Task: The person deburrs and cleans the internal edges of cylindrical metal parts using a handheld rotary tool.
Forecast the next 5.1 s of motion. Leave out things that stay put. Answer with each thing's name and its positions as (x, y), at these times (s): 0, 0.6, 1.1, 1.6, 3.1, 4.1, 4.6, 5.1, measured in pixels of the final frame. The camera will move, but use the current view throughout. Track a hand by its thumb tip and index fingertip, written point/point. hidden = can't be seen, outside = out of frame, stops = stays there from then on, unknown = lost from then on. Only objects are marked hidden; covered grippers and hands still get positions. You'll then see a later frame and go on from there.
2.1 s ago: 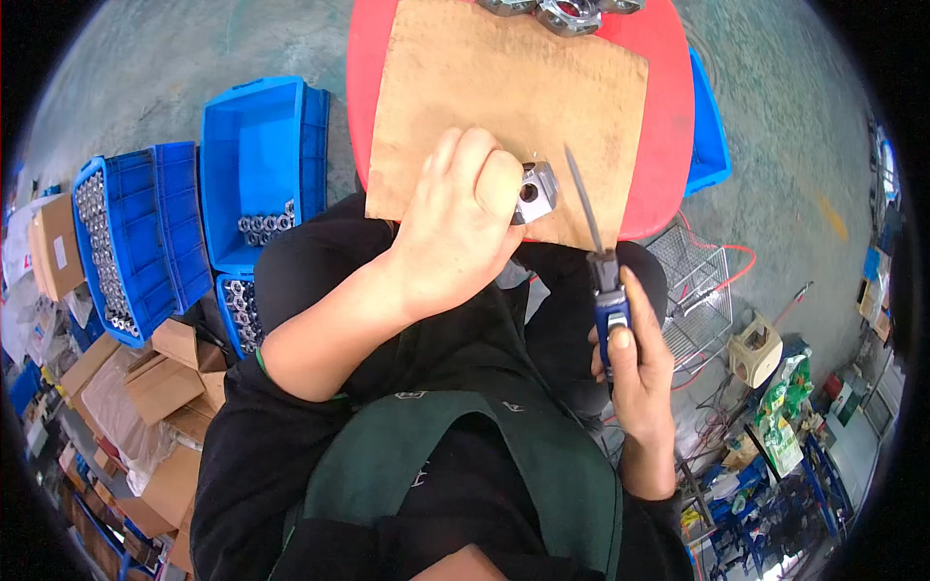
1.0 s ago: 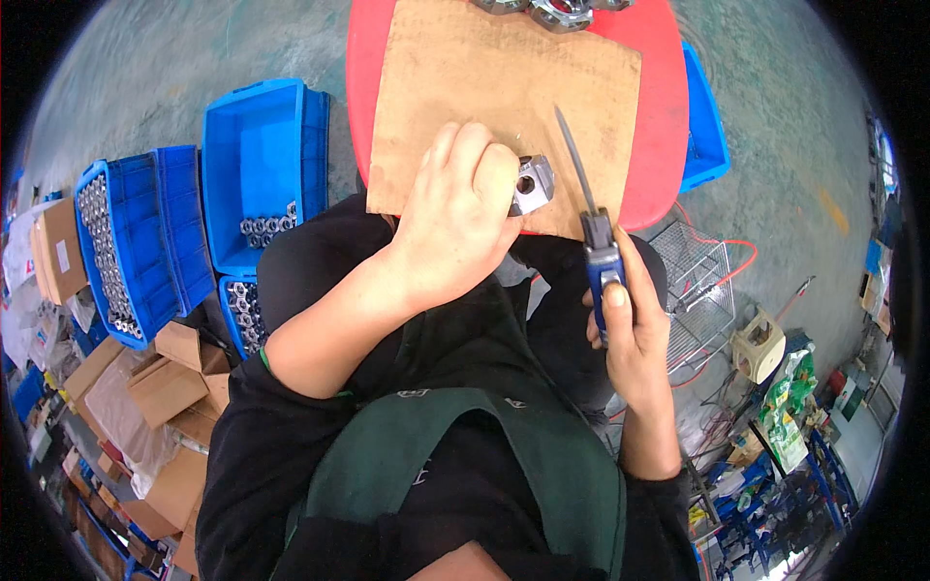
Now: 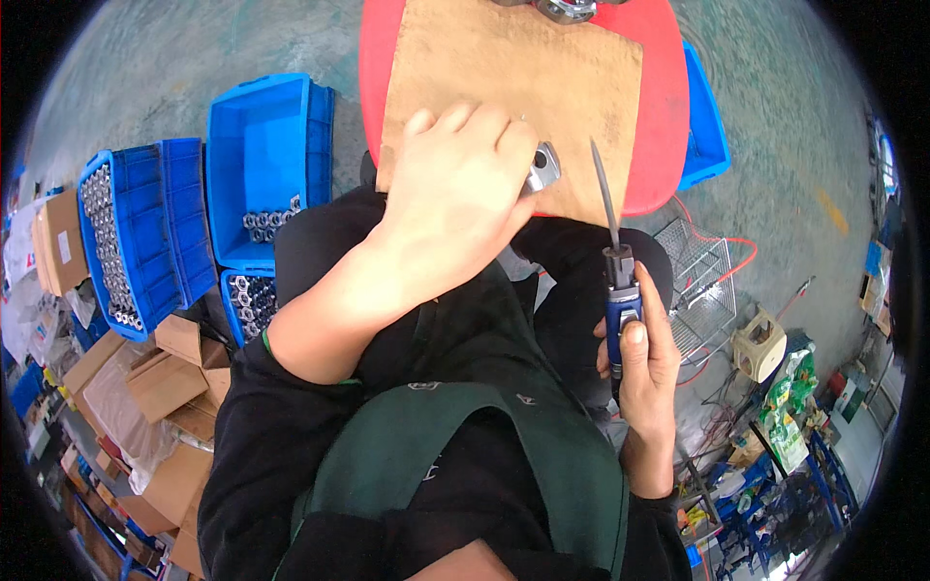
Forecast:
hexagonal metal part with holes: (539, 168) (563, 175) (564, 175) (566, 169) (567, 171) (571, 189) (572, 179) (570, 175)
blue pneumatic file tool: (622, 290) (608, 291) (605, 301) (622, 251) (620, 239) (607, 258) (612, 257) (625, 295)
left hand: (525, 186)/(524, 152) (535, 193)/(540, 160) (533, 193)/(535, 169) (538, 189)/(553, 153) (548, 187)/(552, 155) (551, 209)/(553, 183) (556, 200)/(555, 171) (556, 195)/(549, 167)
right hand: (628, 317)/(636, 264) (611, 321)/(619, 267) (606, 329)/(615, 278) (623, 277)/(630, 227) (626, 264)/(631, 214) (620, 285)/(622, 237) (624, 278)/(622, 232) (631, 316)/(638, 266)

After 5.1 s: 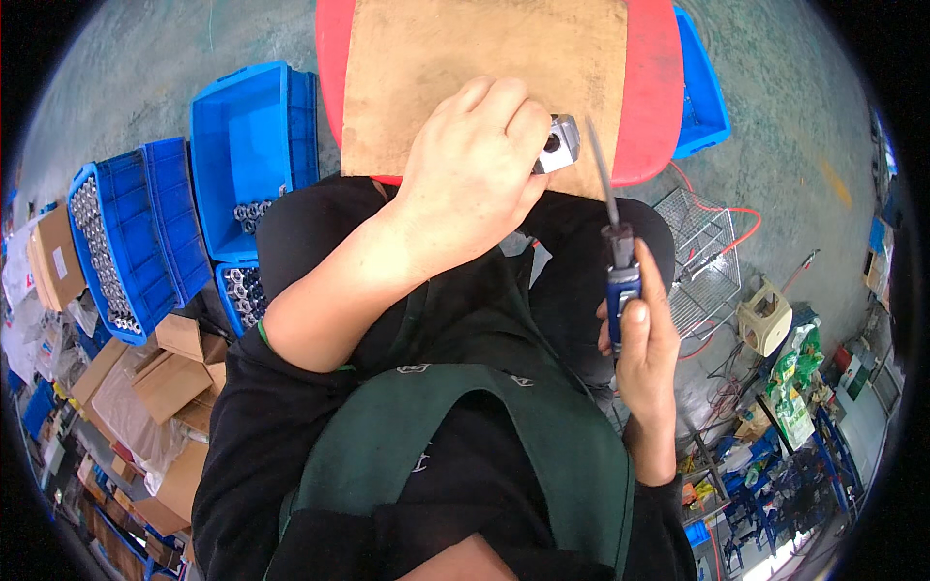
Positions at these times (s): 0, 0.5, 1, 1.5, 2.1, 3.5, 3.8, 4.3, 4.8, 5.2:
blue pneumatic file tool: (622, 272) (620, 211) (613, 287) (597, 226) (607, 200) (614, 281) (605, 246) (607, 265) (606, 280) (628, 214)
right hand: (628, 294)/(635, 240) (635, 237)/(632, 188) (619, 311)/(627, 258) (612, 248)/(612, 196) (623, 228)/(622, 177) (617, 308)/(629, 252) (613, 269)/(618, 218) (615, 285)/(619, 235) (612, 299)/(619, 245) (640, 240)/(640, 188)

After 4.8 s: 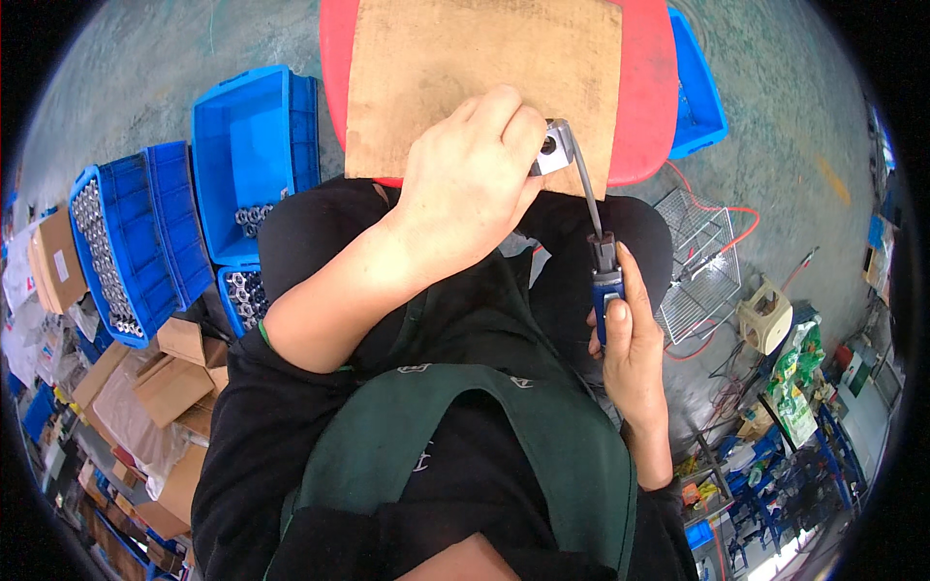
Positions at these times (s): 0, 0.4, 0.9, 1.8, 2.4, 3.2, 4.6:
hexagonal metal part with holes: (552, 147) (550, 141) (554, 141) (551, 145) (542, 136) (581, 188) (548, 136)
blue pneumatic file tool: (606, 276) (625, 210) (602, 219) (605, 253) (626, 262) (655, 204) (619, 267)
left hand: (537, 167)/(531, 136) (537, 160)/(526, 131) (541, 161)/(531, 129) (532, 162)/(530, 131) (538, 153)/(523, 118) (556, 210)/(566, 184) (536, 172)/(539, 116)
right hand: (612, 294)/(618, 242) (638, 235)/(637, 185) (619, 243)/(618, 193) (612, 275)/(614, 227) (638, 282)/(639, 230) (638, 244)/(660, 174) (625, 305)/(639, 242)

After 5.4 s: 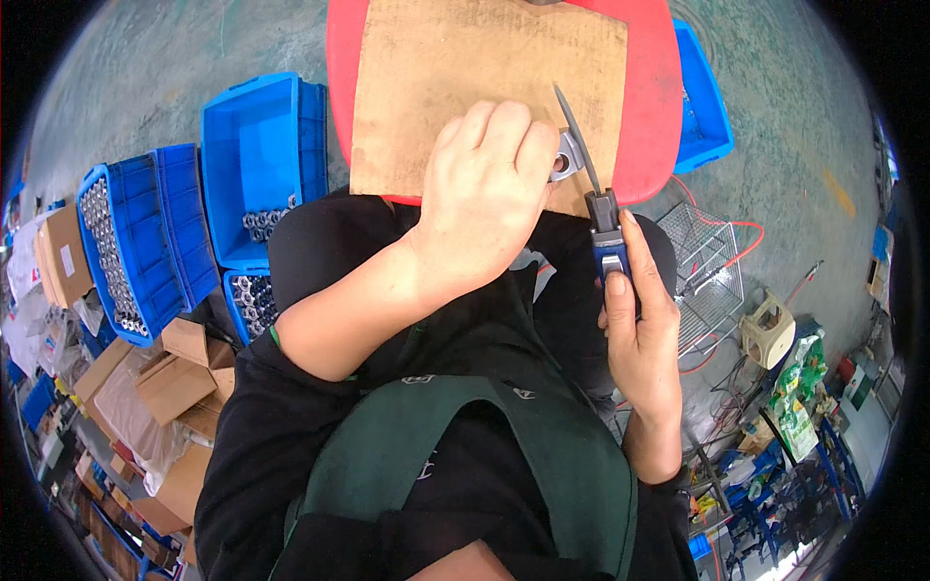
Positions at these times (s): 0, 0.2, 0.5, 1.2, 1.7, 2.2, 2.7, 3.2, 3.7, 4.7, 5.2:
hexagonal metal part with holes: (564, 158) (562, 157) (564, 156) (560, 154) (564, 173) (559, 163) (561, 163) (567, 160) (578, 169) stops
blue pneumatic file tool: (607, 235) (615, 279) (607, 240) (624, 289) (612, 254) (611, 278) (612, 285) (633, 260) (621, 291) (642, 254) (623, 296)
left hand: (540, 178)/(548, 138) (536, 172)/(543, 146) (538, 174)/(548, 144) (541, 172)/(537, 136) (531, 189)/(541, 157) (537, 185)/(539, 149) (533, 178)/(536, 149) (550, 176)/(545, 140) (551, 178)/(556, 147) (569, 179)/(565, 146) (556, 183)/(553, 153)
right hand: (618, 279)/(626, 218) (617, 313)/(630, 257) (620, 278)/(627, 219) (631, 323)/(643, 267) (626, 291)/(629, 232) (625, 305)/(629, 250) (625, 310)/(628, 259) (642, 290)/(647, 237) (625, 318)/(636, 269) (642, 285)/(655, 232) (627, 323)/(640, 272)

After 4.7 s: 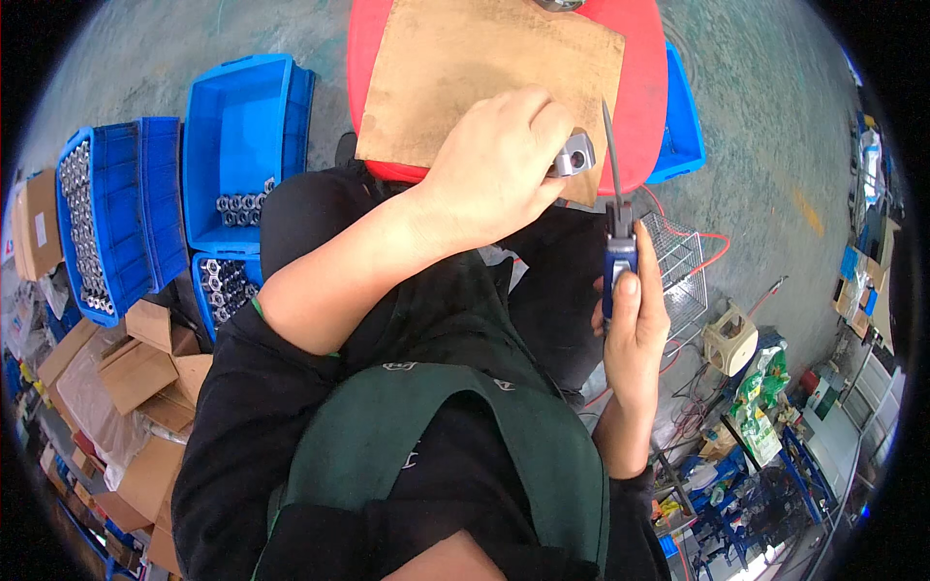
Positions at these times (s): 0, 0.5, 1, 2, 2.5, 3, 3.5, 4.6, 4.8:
blue pneumatic file tool: (620, 244) (601, 284) (595, 277) (607, 288) (596, 244) (608, 230) (598, 289) (597, 290) (594, 269)
left hand: (559, 168)/(560, 137) (545, 172)/(547, 143) (536, 174)/(547, 144) (541, 165)/(550, 136) (543, 171)/(552, 143) (553, 161)/(560, 135) (547, 172)/(549, 138) stops
right hand: (620, 272)/(633, 225) (605, 308)/(618, 262) (595, 302)/(609, 254) (618, 311)/(623, 265) (603, 271)/(612, 223) (614, 256)/(628, 212) (603, 315)/(615, 267) (602, 313)/(615, 266) (598, 292)/(608, 247)

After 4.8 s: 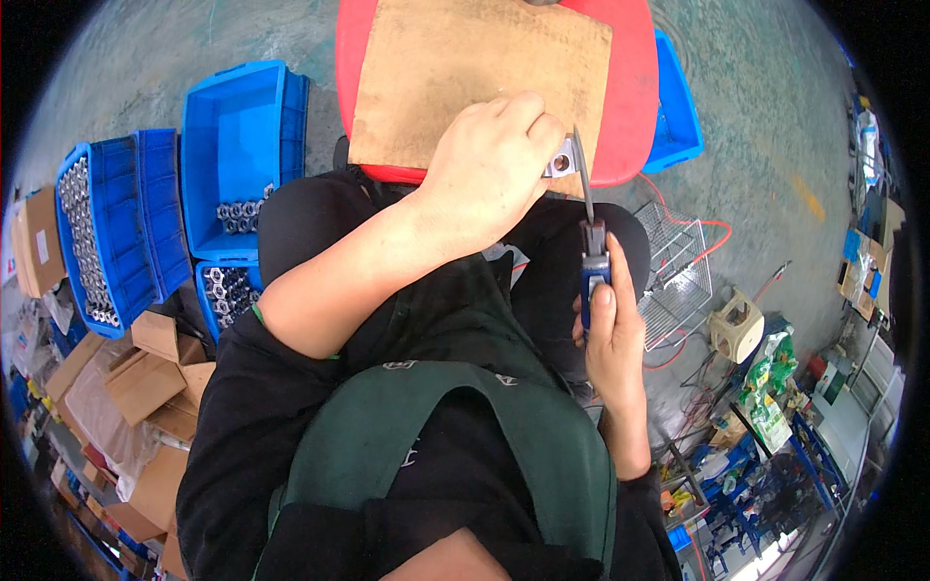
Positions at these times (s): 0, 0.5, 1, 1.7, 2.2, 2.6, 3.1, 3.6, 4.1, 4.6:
hexagonal metal part with holes: (561, 160) (569, 192) (574, 383) (592, 417) (596, 414) (567, 389) (532, 393) (515, 404) (515, 388) hidden
blue pneumatic file tool: (594, 261) (631, 253) (635, 356) (649, 412) (654, 412) (648, 417) (631, 408) (623, 396) (624, 369) (549, 369)
left hand: (540, 172)/(545, 141) (549, 196)/(562, 170) (553, 374)/(587, 382) (576, 444)/(602, 394) (585, 433)/(599, 386) (547, 378)/(594, 373) (525, 369)/(584, 385) (520, 365)/(565, 412) (511, 343)/(553, 371) (522, 338)/(513, 323)
right hand: (599, 284)/(607, 238) (615, 285)/(642, 231) (600, 410)/(623, 328) (610, 457)/(638, 381) (619, 448)/(643, 384) (608, 451)/(635, 395) (587, 442)/(622, 385) (578, 433)/(614, 374) (583, 411)/(633, 352) (525, 401)/(582, 351)

